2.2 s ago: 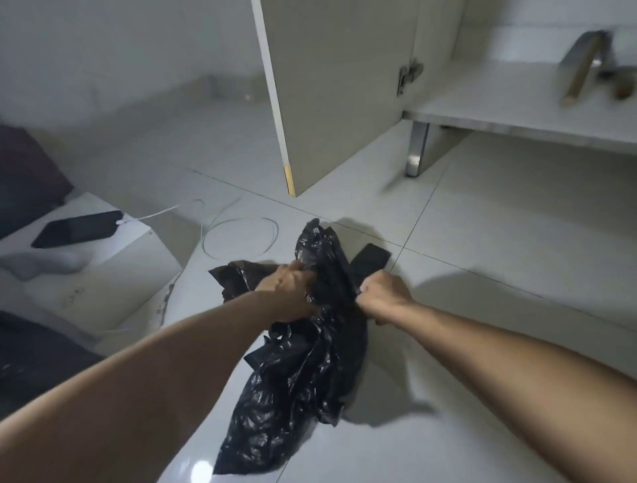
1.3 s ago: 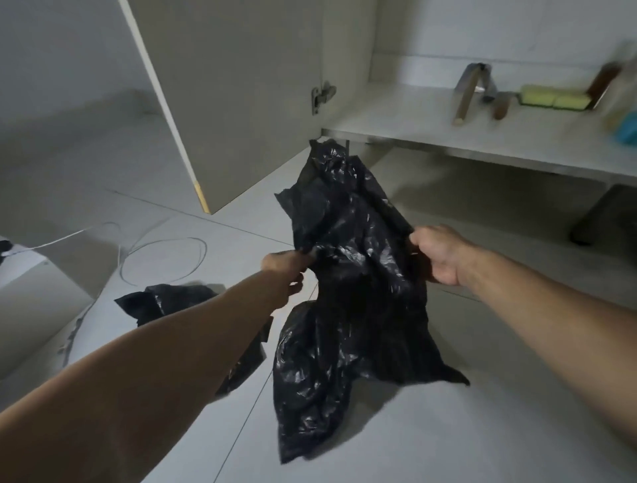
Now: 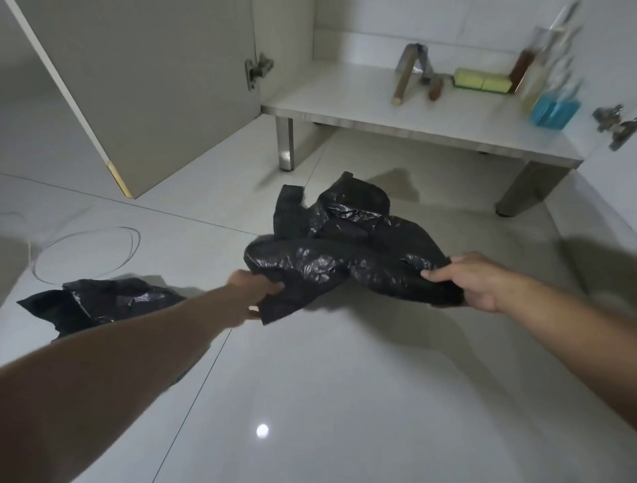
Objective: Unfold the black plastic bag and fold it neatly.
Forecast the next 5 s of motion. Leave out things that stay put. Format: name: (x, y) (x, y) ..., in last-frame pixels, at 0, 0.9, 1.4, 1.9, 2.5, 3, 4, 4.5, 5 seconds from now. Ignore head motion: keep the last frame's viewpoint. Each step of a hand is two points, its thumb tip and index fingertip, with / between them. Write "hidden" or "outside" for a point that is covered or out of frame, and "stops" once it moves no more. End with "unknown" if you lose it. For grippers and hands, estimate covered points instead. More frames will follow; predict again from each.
black plastic bag: (343, 249) (363, 297) (355, 301) (357, 296) (365, 297) (365, 299) (364, 306) (365, 303) (351, 306)
left hand: (285, 289)/(276, 286) (346, 347)/(348, 305) (448, 346)/(407, 302) (451, 392)/(427, 315) (341, 305)/(327, 273) (331, 350)/(324, 311) (338, 247)/(324, 220) (342, 248)/(328, 223) (392, 276)/(384, 250)
right hand: (418, 282)/(422, 277) (424, 312)/(448, 321) (431, 215)/(430, 215) (426, 218)/(422, 215) (393, 332)/(408, 305) (387, 378)/(401, 342) (396, 263)/(416, 246) (399, 257)/(419, 238) (420, 269)/(415, 267)

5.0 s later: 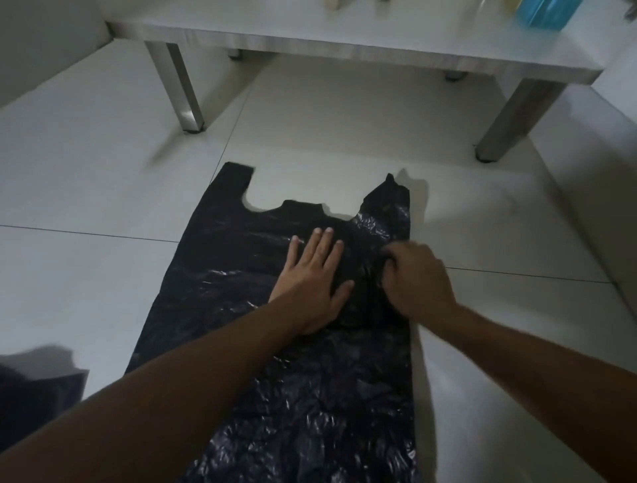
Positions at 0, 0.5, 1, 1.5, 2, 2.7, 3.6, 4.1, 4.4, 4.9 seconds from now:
black plastic bag: (299, 334) (280, 303) (280, 296) (309, 338) (300, 366) (285, 417) outside stops
black plastic bag: (30, 403) (30, 403) (30, 403) (30, 403) (30, 403) (30, 403) outside outside (28, 311) (247, 178)
left hand: (352, 279)/(339, 237) (385, 295)/(383, 253) (384, 294)/(381, 251) (370, 270)/(361, 229) (227, 404)/(220, 312) (172, 424)/(162, 322) outside outside outside outside
right hand: (390, 260)/(383, 255) (389, 182)/(397, 187) (394, 176)/(402, 169) (401, 210)/(392, 192) (339, 387)/(342, 317) (295, 480)/(304, 357) outside outside (59, 129)/(27, 120) (393, 49)/(437, 80)

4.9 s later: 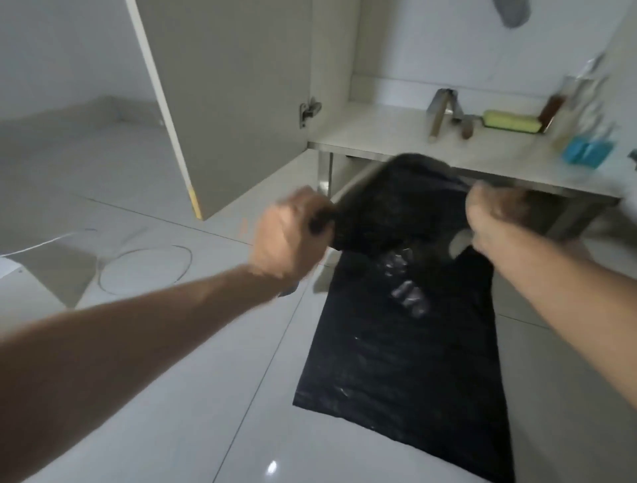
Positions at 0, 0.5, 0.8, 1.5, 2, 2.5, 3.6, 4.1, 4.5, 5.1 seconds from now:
black plastic bag: (398, 224) (408, 290) (404, 301) (431, 254) (405, 313) (405, 326) (407, 337) (403, 335) (403, 339) (399, 350)
left hand: (323, 225)/(331, 218) (352, 341)/(351, 306) (338, 332)/(325, 323) (357, 254)/(355, 259) (331, 342)/(327, 343) (326, 368)/(317, 355) (404, 397)/(399, 354) (385, 390)/(376, 345) (398, 312)/(384, 291) (376, 246)/(362, 250)
right hand: (477, 182)/(497, 194) (469, 328)/(479, 332) (484, 375)/(501, 373) (523, 287)/(511, 281) (480, 396)/(480, 363) (481, 442)/(493, 384) (444, 390)/(450, 360) (448, 396)/(453, 364) (430, 335)/(445, 310) (433, 316)/(451, 299)

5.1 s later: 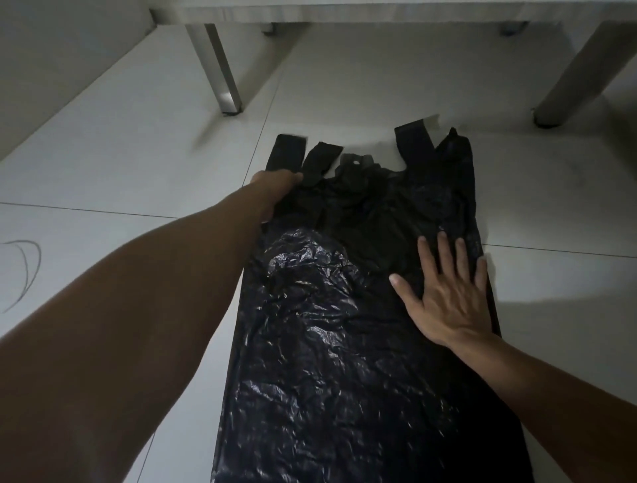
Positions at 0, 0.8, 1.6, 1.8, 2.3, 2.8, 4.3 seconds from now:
black plastic bag: (458, 169) (458, 169) (458, 169) (458, 169) (458, 169) (458, 169) (361, 351)
black plastic bag: (363, 309) (363, 305) (366, 308) (365, 309) (367, 311) (361, 306) (361, 329)
left hand: (306, 178)/(291, 187) (297, 182)/(280, 190) (351, 272)/(327, 226) (352, 272)/(329, 223) (351, 273)/(328, 226) (322, 230)/(299, 188) (241, 375)/(266, 356)
right hand: (398, 273)/(424, 236) (398, 274)/(425, 240) (443, 192)/(457, 183) (419, 191)/(439, 195) (485, 187)/(485, 181) (403, 214)/(425, 184) (498, 432)/(463, 393)

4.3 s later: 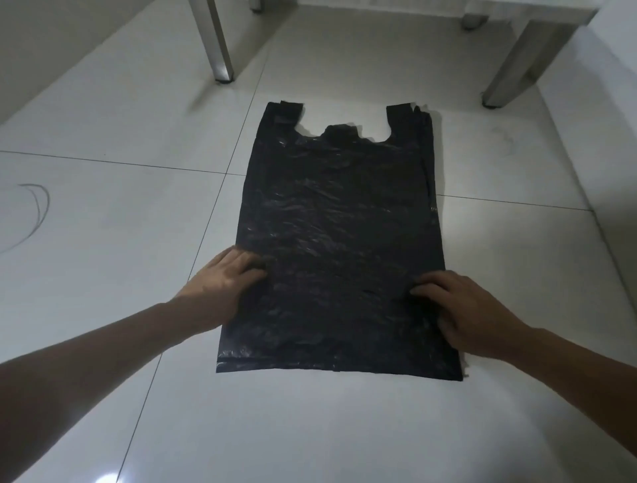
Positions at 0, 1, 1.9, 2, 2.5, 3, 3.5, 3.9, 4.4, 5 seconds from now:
black plastic bag: (338, 254) (350, 188) (323, 185) (315, 190) (312, 185) (321, 195) (308, 195) (309, 198) (317, 197) (267, 188)
black plastic bag: (338, 249) (350, 188) (323, 191) (316, 196) (313, 192) (322, 202) (309, 203) (310, 205) (319, 203) (273, 198)
left hand: (242, 285)/(262, 273) (235, 206)/(243, 210) (252, 197)/(231, 187) (247, 201)/(227, 187) (232, 204)/(220, 191) (237, 218)/(220, 199) (286, 222)/(265, 193) (279, 220)/(255, 189) (321, 253)/(309, 203) (249, 162)/(264, 179)
right hand: (436, 318)/(413, 295) (462, 195)/(456, 196) (395, 145)/(420, 136) (386, 153)/(411, 140) (394, 163)/(402, 154) (396, 169)/(422, 172) (349, 209)/(356, 180) (362, 207)/(381, 182) (386, 210)/(393, 205) (263, 148)/(261, 137)

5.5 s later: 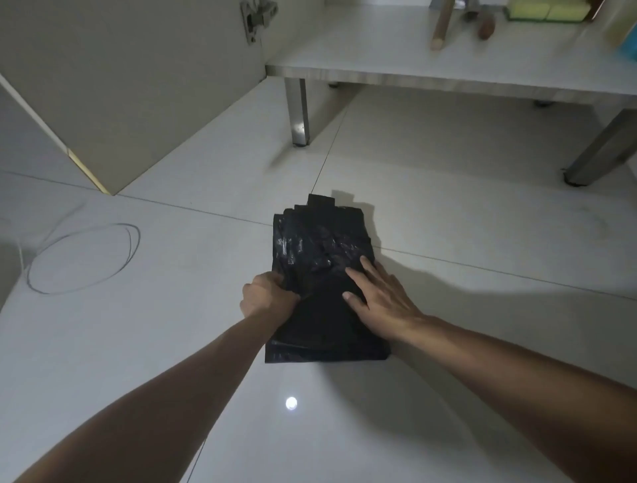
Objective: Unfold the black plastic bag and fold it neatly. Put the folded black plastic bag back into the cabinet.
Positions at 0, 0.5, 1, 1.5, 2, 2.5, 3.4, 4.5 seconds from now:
black plastic bag: (320, 284) (330, 284) (321, 283) (328, 288) (323, 284) (331, 283) outside (346, 13)
black plastic bag: (320, 284) (330, 284) (321, 283) (328, 288) (323, 284) (331, 283) outside (346, 13)
left hand: (298, 296)/(286, 283) (313, 302)/(308, 260) (320, 320)/(294, 281) (326, 292)/(316, 253) (302, 274)/(278, 242) (301, 290)/(292, 288) outside (337, 21)/(328, 10)
right hand: (346, 291)/(348, 266) (345, 291)/(350, 257) (320, 267)/(331, 235) (346, 241)/(348, 224) (367, 273)/(384, 262) (358, 284)/(366, 283) outside (361, 13)/(377, 11)

